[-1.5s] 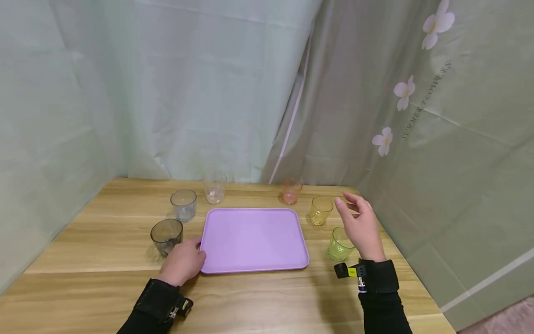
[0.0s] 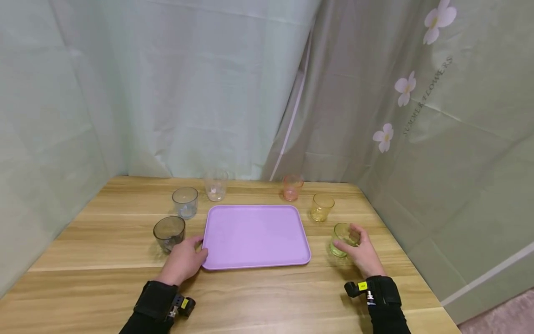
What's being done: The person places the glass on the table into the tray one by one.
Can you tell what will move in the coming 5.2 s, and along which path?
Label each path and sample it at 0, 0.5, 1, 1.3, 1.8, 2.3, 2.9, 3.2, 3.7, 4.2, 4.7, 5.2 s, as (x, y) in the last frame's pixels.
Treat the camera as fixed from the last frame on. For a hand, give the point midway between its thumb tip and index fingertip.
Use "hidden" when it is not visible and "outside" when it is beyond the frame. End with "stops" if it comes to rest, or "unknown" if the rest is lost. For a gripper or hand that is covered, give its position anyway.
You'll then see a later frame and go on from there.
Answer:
green glass cup: (344, 239) (343, 240) (344, 239) (343, 236) (342, 225) (337, 214) (329, 212) (325, 211) (317, 206) (311, 204) (302, 203) (294, 203)
right hand: (335, 234) (332, 238) (331, 236) (331, 232) (330, 222) (324, 211) (316, 208) (312, 207) (305, 204) (297, 201) (290, 201) (282, 199)

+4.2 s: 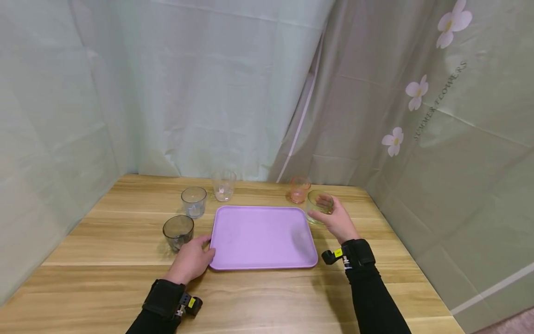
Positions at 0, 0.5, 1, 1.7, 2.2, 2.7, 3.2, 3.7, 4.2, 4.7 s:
green glass cup: (319, 207) (310, 206) (302, 205) (292, 204) (287, 203) (283, 202) (280, 202) (273, 203) (269, 202) (262, 202)
right hand: (305, 204) (298, 203) (289, 201) (279, 201) (274, 200) (271, 200) (267, 200) (260, 200) (256, 200) (249, 200)

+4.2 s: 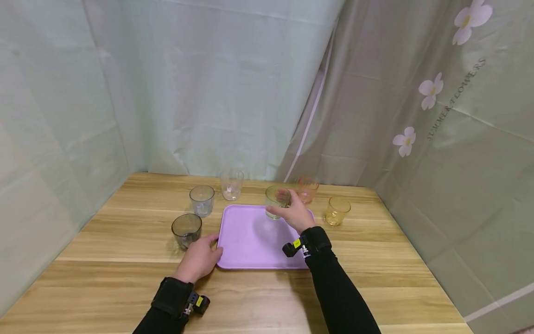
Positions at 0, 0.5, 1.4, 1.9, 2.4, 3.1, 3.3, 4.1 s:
green glass cup: (277, 202) (270, 202) (259, 204) (254, 206) (248, 207) (242, 208) stops
right hand: (263, 200) (256, 199) (246, 203) (241, 204) (236, 205) (230, 204) stops

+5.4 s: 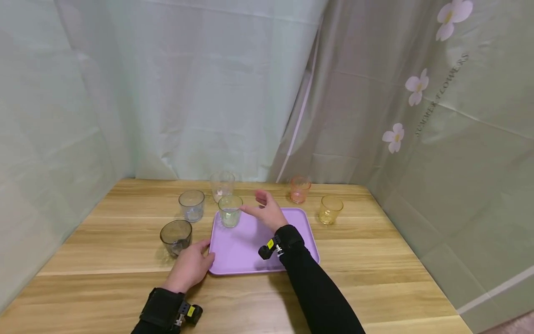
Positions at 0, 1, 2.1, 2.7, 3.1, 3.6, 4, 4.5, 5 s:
right hand: (240, 199) (267, 186) (296, 176) (314, 174) (325, 177) (328, 191) (323, 198) (320, 204) (320, 206)

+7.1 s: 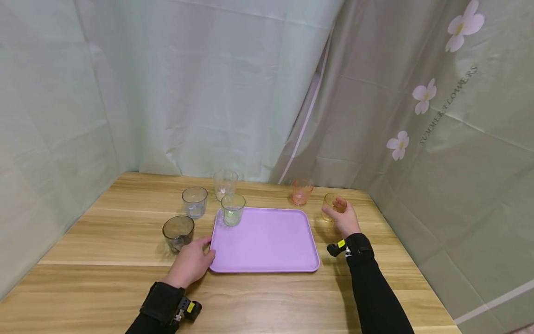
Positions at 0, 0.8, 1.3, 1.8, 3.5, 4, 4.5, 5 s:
yellow glass cup: (333, 208) (333, 205) (331, 201) (327, 197) (312, 189) (307, 190) (303, 191) (298, 191)
right hand: (322, 203) (323, 199) (321, 196) (318, 191) (302, 184) (297, 185) (292, 186) (287, 187)

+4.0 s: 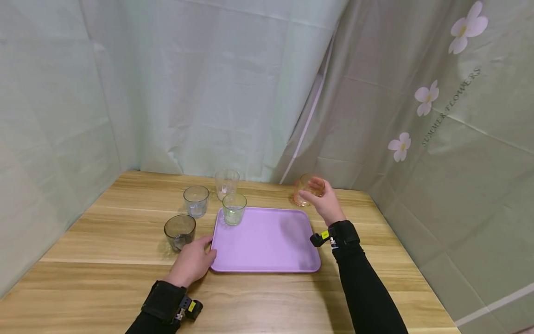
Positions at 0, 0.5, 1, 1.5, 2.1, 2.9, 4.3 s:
yellow glass cup: (309, 190) (304, 191) (300, 192) (294, 192) (289, 196) (283, 197) (272, 206)
right hand: (298, 186) (294, 186) (289, 187) (283, 188) (278, 190) (271, 192) (260, 201)

